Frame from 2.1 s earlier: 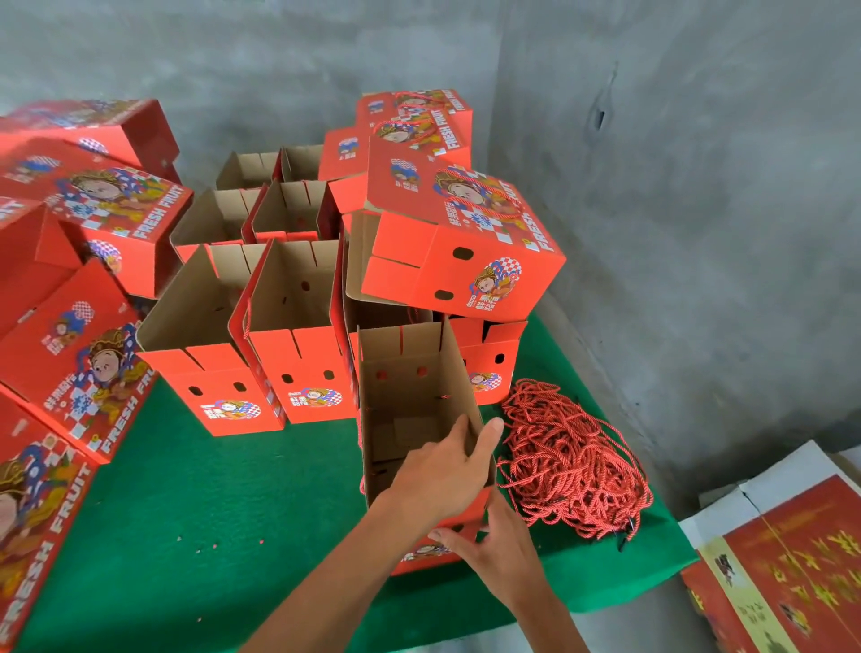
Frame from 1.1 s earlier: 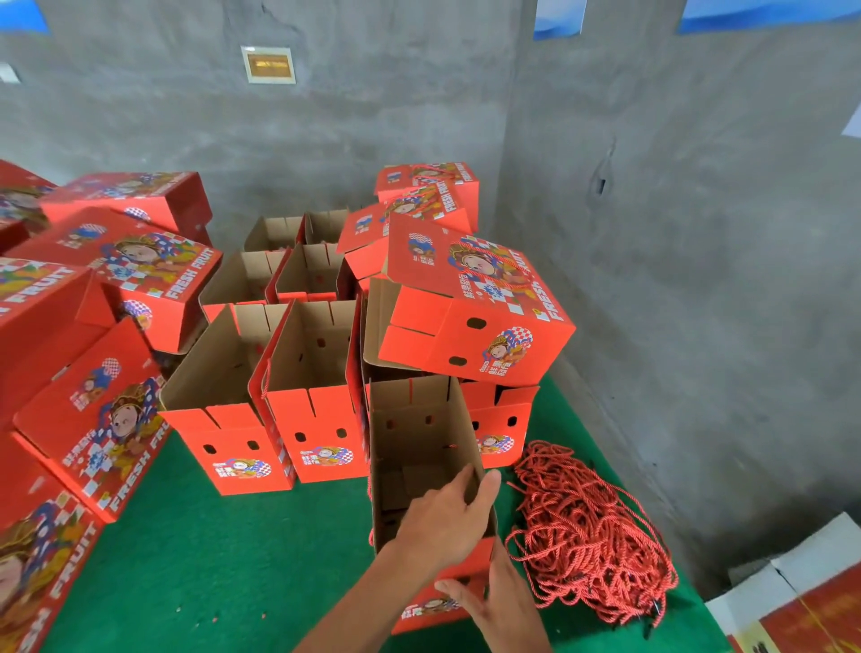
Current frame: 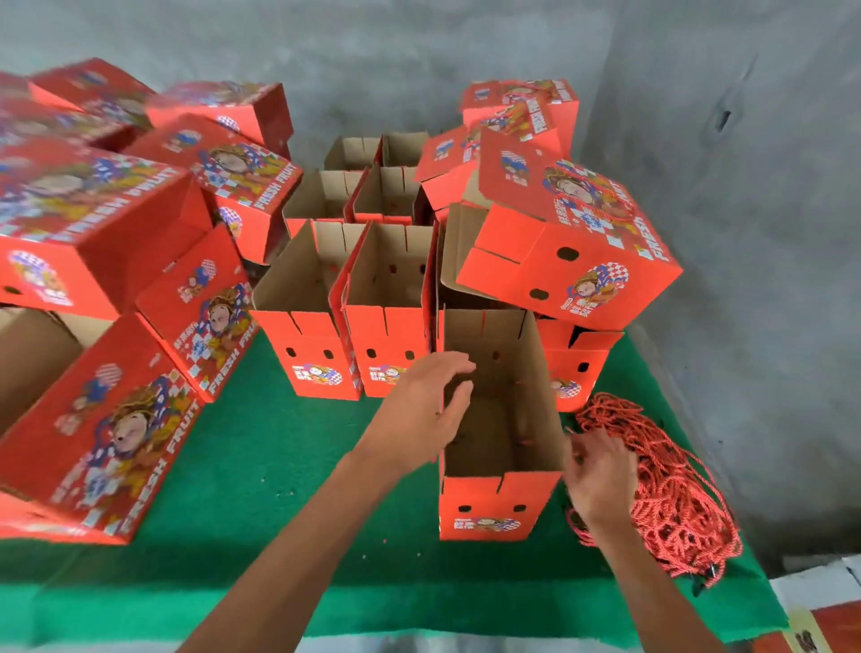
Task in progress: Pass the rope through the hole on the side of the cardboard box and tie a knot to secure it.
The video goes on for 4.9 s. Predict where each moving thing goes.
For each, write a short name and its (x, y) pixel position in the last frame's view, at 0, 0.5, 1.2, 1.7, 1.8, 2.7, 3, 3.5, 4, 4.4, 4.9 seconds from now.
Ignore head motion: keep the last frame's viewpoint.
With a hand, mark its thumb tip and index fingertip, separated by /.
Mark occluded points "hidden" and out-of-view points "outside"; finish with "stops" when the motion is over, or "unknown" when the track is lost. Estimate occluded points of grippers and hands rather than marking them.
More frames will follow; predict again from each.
red cardboard fruit box: (87, 431) (87, 431) (64, 421) (133, 489) (168, 511) (219, 519) (217, 520) (217, 511) (225, 508) (204, 500) (210, 501)
short red rope: (572, 438) (362, 265) (115, 407) (276, 390) (302, 409) (354, 516) (358, 533) (360, 545) (341, 446) (344, 439) (347, 429)
left hand: (466, 383)/(474, 364) (352, 334)/(334, 290) (60, 406)/(30, 420) (151, 455)/(151, 465) (198, 476)/(217, 479) (283, 415)/(295, 444) (284, 421)/(292, 442) (302, 405)/(321, 445) (298, 443)/(302, 456) (339, 402)/(352, 417) (300, 426)/(289, 362)
right hand: (566, 443)/(570, 454) (371, 247)/(369, 271) (66, 347)/(95, 361) (271, 377)/(251, 387) (289, 385)/(276, 404) (327, 467)/(330, 459) (334, 463)/(327, 469) (326, 456)/(317, 466) (342, 426)/(343, 463) (361, 336)/(339, 345) (351, 410)/(367, 440)

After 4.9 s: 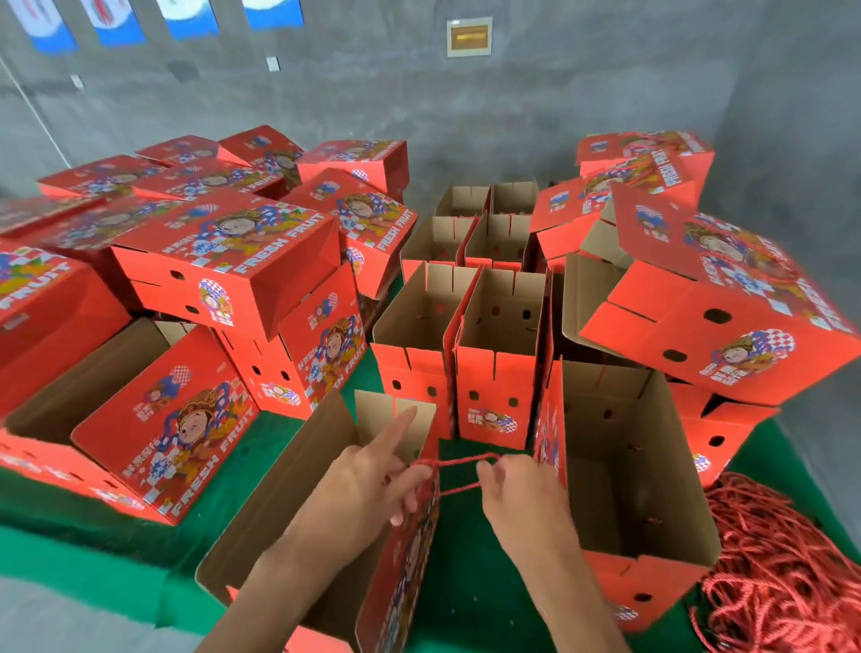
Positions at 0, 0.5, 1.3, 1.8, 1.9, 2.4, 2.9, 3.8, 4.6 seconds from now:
red cardboard fruit box: (336, 525) (336, 535) (336, 521) (330, 522) (327, 524) (340, 526) (324, 523) (368, 480) (429, 533)
short red rope: (460, 474) (463, 555) (433, 527) (438, 531) (434, 530) (432, 535) (432, 535) hidden hidden
short red rope: hidden hidden hidden hidden hidden hidden hidden (706, 612) outside
left hand: (430, 466)/(425, 402) (454, 533)/(424, 418) (375, 490)/(392, 522) (394, 548)/(398, 555) (392, 556)/(397, 553) (343, 505)/(374, 493) (241, 468)/(281, 453) (463, 491)/(433, 501) (486, 533)/(498, 523)
right hand: (471, 456)/(483, 489) (438, 483)/(433, 497) (411, 561)/(403, 582) (398, 562)/(393, 578) (399, 568)/(389, 579) (454, 588)/(457, 554) (501, 615)/(502, 585) (692, 647)/(679, 622) (587, 620)/(596, 649)

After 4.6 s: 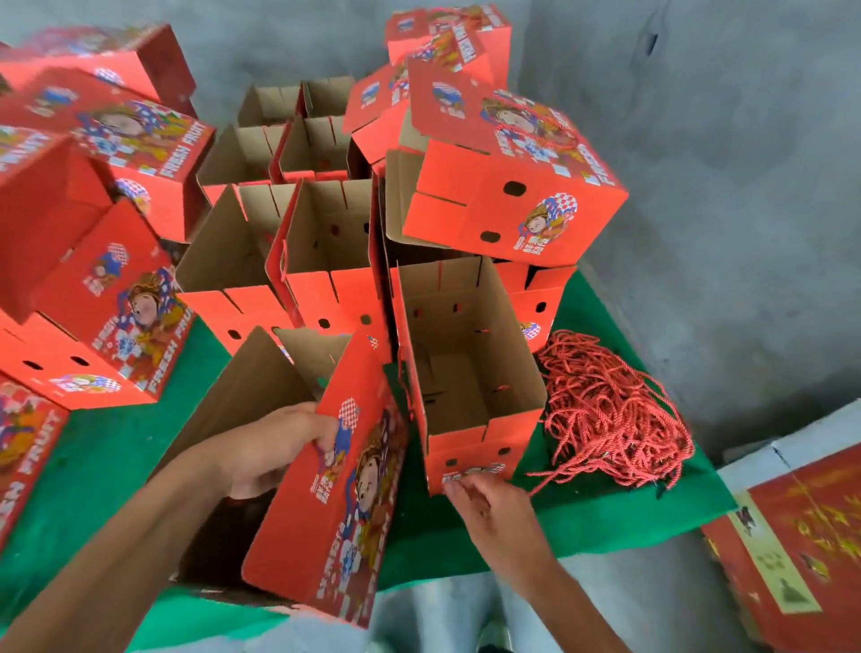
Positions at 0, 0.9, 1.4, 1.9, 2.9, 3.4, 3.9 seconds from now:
red cardboard fruit box: (289, 471) (260, 500) (261, 499) (263, 496) (253, 498) (273, 477) (233, 491)
short red rope: (535, 485) (403, 557) (398, 548) (403, 553) (415, 486) (392, 450) (338, 454)
left hand: (333, 453)/(352, 437) (277, 482)/(267, 466) (365, 420)/(366, 466) (325, 430)/(330, 446) (330, 437)/(343, 463) (357, 453)/(368, 455) (256, 487)/(285, 466)
right hand: (448, 488)/(457, 508) (370, 451)/(363, 456) (371, 448)/(367, 457) (342, 458)/(351, 453) (493, 496)/(493, 499) (391, 484)/(387, 492) (332, 468)/(321, 486)

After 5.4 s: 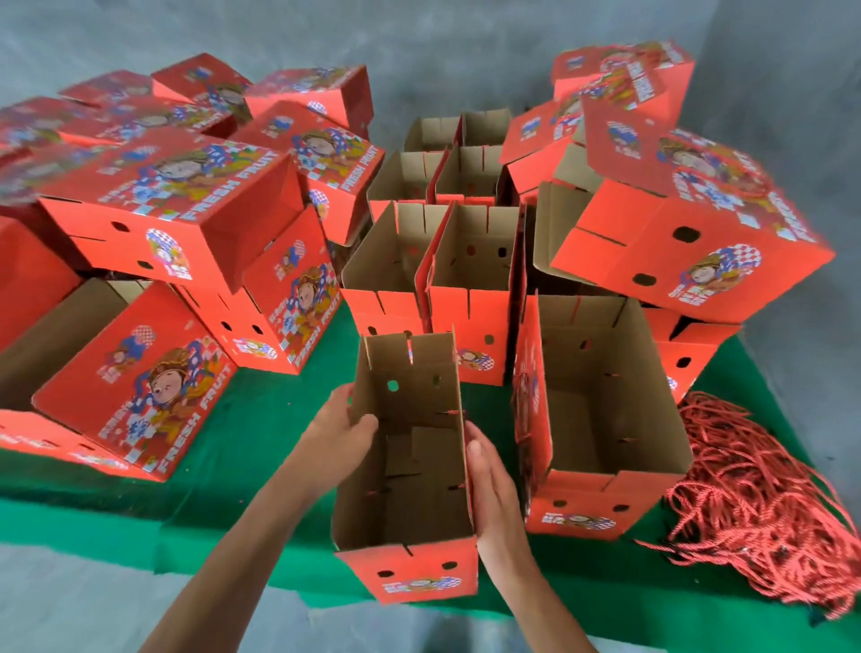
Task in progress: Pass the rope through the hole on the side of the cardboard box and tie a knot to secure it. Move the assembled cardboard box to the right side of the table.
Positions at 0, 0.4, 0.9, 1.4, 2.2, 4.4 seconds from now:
red cardboard fruit box: (406, 471) (459, 419) (487, 321) stops
red cardboard fruit box: (172, 209) (172, 209) (172, 209) (175, 201) (232, 275) (452, 295)
left hand: (372, 415)/(375, 403) (407, 357)/(422, 371) (245, 282)/(236, 274) (105, 170)/(173, 228) (33, 247)/(2, 207) outside/(633, 89)
right hand: (474, 442)/(457, 418) (496, 389)/(511, 361) (262, 269)/(280, 242) (185, 190)/(240, 216) (339, 248)/(351, 284) (574, 268)/(526, 306)

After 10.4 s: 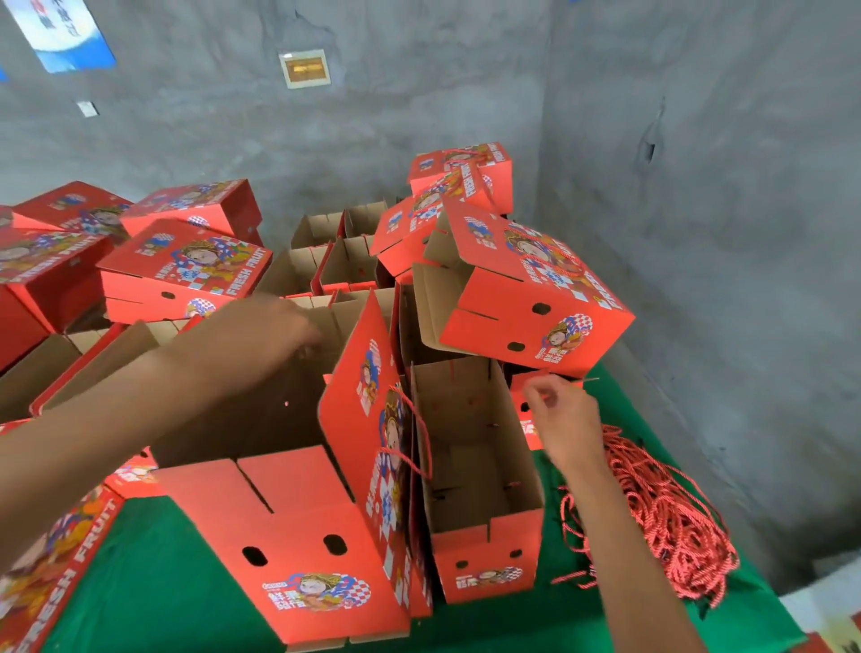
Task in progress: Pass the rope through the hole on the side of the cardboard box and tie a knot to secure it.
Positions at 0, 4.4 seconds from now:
short red rope: (576, 384) (509, 450)
right hand: (532, 391)/(522, 391) (346, 340)/(341, 342)

